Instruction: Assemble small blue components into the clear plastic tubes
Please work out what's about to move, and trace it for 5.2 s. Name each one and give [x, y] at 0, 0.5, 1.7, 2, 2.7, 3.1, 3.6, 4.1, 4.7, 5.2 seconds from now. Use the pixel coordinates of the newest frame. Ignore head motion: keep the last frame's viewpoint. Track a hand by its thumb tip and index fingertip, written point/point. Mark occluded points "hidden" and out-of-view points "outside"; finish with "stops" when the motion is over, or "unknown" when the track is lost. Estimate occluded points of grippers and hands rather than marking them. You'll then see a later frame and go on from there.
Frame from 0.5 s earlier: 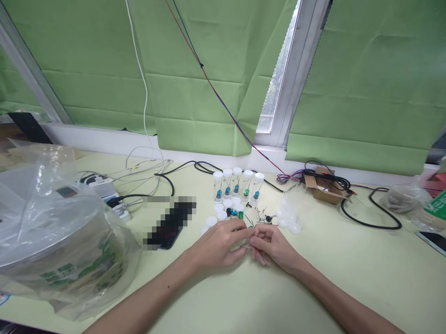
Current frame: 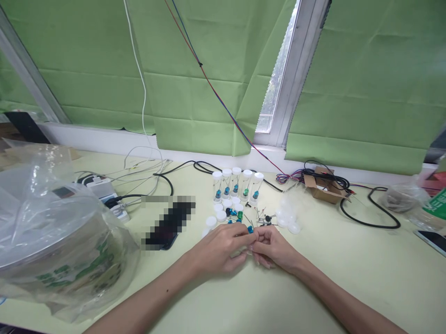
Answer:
clear plastic tube: hidden [230, 215] [219, 222] [218, 222] [219, 222] [221, 223] [222, 225] [222, 224] [232, 215] [236, 221]
black component with metal pin: hidden [222, 223] [219, 227] [219, 227] [220, 229] [221, 230] [222, 232] [223, 234] hidden hidden
left hand: [244, 251]/[258, 244] [239, 217]/[241, 205] [226, 196]/[225, 201] [225, 196]/[225, 201] [227, 198]/[226, 202] [230, 199]/[228, 201] [231, 199]/[229, 203] [234, 201]/[231, 205] [244, 215]/[241, 209] [248, 221]/[247, 213]
right hand: [247, 245]/[253, 250] [253, 228]/[255, 237] [247, 238]/[235, 231] [250, 236]/[237, 229] [254, 230]/[247, 216] [254, 229]/[246, 220] [262, 222]/[252, 216] [259, 224]/[250, 219] [264, 228]/[256, 227] [263, 224]/[257, 226]

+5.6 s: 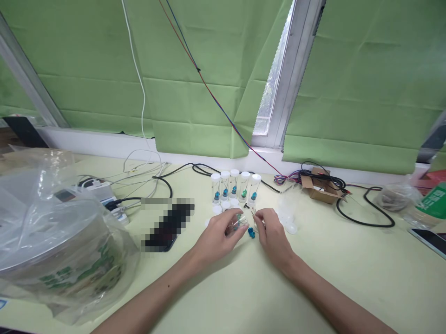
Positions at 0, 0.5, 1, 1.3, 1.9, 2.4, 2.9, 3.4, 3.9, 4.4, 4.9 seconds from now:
clear plastic tube: [238, 223] [242, 234] [241, 234] [240, 233] [217, 217] [215, 215] [217, 215] [219, 214] [224, 215] [239, 224] [240, 230]
white tube cap: [214, 248] [214, 248] [214, 248] [214, 248] [214, 248] [214, 248] [214, 248] [228, 239] [237, 229] [252, 216] [250, 221]
left hand: [245, 227]/[246, 216] [252, 242]/[255, 230] [253, 240]/[254, 232] [251, 238]/[253, 228] [218, 193]/[224, 197] [225, 199]/[224, 199] [230, 203]/[227, 201] [233, 206]/[230, 202] [235, 211]/[233, 203] [246, 227]/[248, 215] [248, 233]/[252, 221]
right hand: [258, 217]/[255, 222] [263, 223]/[259, 221] [258, 228]/[255, 228] [256, 227]/[251, 228] [259, 220]/[254, 218] [233, 246]/[226, 235] [231, 249]/[222, 239] [229, 242]/[231, 245] [243, 233]/[236, 228] [258, 223]/[255, 212] [255, 226]/[247, 213]

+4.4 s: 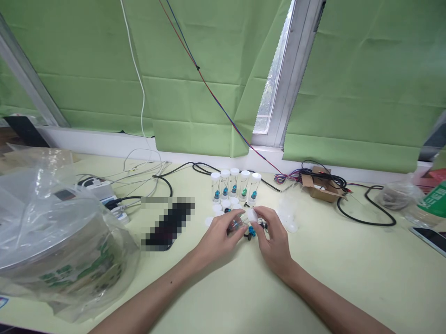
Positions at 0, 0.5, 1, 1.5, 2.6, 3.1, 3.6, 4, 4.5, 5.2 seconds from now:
clear plastic tube: [239, 223] [240, 228] [241, 232] [247, 235] [250, 235] [248, 231] [253, 227] [255, 232] stops
white tube cap: [251, 214] [251, 220] [252, 225] hidden hidden hidden [274, 223] stops
left hand: [246, 225]/[247, 213] [247, 232]/[251, 220] [247, 237]/[250, 229] [247, 245]/[251, 238] [246, 242]/[254, 232] [249, 240]/[249, 224] [250, 239]/[249, 223] [251, 243]/[251, 228] stops
right hand: [258, 222]/[255, 210] [255, 224]/[247, 211] [252, 229]/[246, 221] [254, 228]/[253, 238] [256, 220]/[256, 237] [258, 220]/[257, 233] [264, 216]/[261, 220] [260, 219]/[265, 229] [262, 219]/[266, 230] [263, 216]/[266, 229]

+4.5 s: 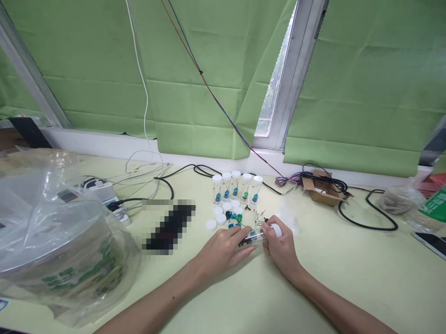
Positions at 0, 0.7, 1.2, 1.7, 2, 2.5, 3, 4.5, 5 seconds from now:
clear plastic tube: [257, 237] [257, 237] [259, 234] [256, 224] [263, 200] [268, 194] stops
white tube cap: [276, 230] [276, 228] [278, 227] [269, 211] [273, 189] [272, 182] [268, 184] stops
black component with metal pin: [245, 241] [245, 241] [246, 239] [245, 232] [257, 207] [266, 198] [265, 201] stops
left hand: [253, 249]/[253, 234] [253, 248]/[253, 233] [253, 246]/[253, 228] [251, 240]/[249, 220] [246, 239]/[252, 225] [250, 248]/[259, 244] [250, 251]/[259, 251] [231, 232]/[229, 236] [232, 223]/[232, 222]
right hand: [264, 222]/[268, 233] [265, 220]/[268, 233] [267, 219]/[269, 219] [258, 215]/[260, 205] [264, 192]/[267, 183] [265, 185]/[269, 183] [263, 191]/[267, 188] [249, 233]/[244, 230] [248, 233]/[243, 225]

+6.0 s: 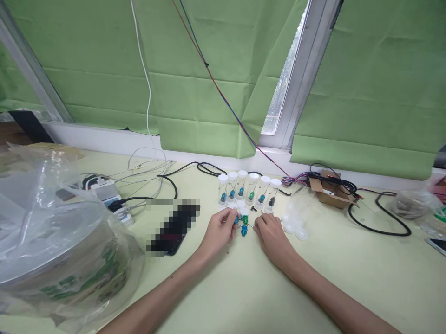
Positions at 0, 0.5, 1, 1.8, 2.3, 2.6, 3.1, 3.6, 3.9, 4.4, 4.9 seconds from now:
blue component with metal pin: [236, 219] [237, 224] [239, 224] [240, 225] [239, 222] [240, 223] [243, 226] [243, 229] [244, 232] [245, 235] [244, 232]
left hand: [240, 208]/[240, 220] [243, 213]/[243, 224] [249, 220]/[247, 226] [249, 227]/[247, 225] [243, 226]/[248, 222] [242, 226]/[250, 222] [239, 226]/[251, 224] [238, 229]/[251, 227] [240, 232]/[253, 233] [249, 237]/[261, 234] [251, 235]/[254, 232]
right hand: [258, 225]/[256, 230] [261, 224]/[258, 230] [262, 223]/[258, 229] [267, 219]/[265, 223] [256, 231]/[249, 231] [256, 232]/[248, 231] [256, 233]/[248, 232] [258, 231]/[250, 230] [259, 231]/[251, 231] [260, 231]/[252, 229] [263, 228]/[259, 217]

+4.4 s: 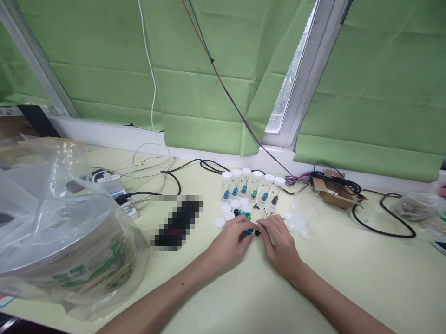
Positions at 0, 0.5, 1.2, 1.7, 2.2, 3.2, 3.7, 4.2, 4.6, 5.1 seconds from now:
blue component with metal pin: [248, 232] [247, 229] [236, 211] [237, 212] [238, 211] hidden hidden [235, 217] stops
left hand: [252, 234]/[264, 231] [253, 231]/[257, 229] [247, 212]/[242, 211] [246, 215]/[242, 212] [245, 215]/[244, 208] [247, 208]/[246, 212] [245, 206]/[245, 214] [242, 204]/[241, 213] stops
right hand: [263, 228]/[256, 226] [266, 225]/[263, 214] [252, 235]/[243, 230] [245, 241]/[236, 233] [245, 239]/[236, 233] [244, 241]/[233, 230] [244, 242]/[236, 237] [248, 238]/[239, 227] [258, 224]/[252, 223] [243, 232]/[241, 235]

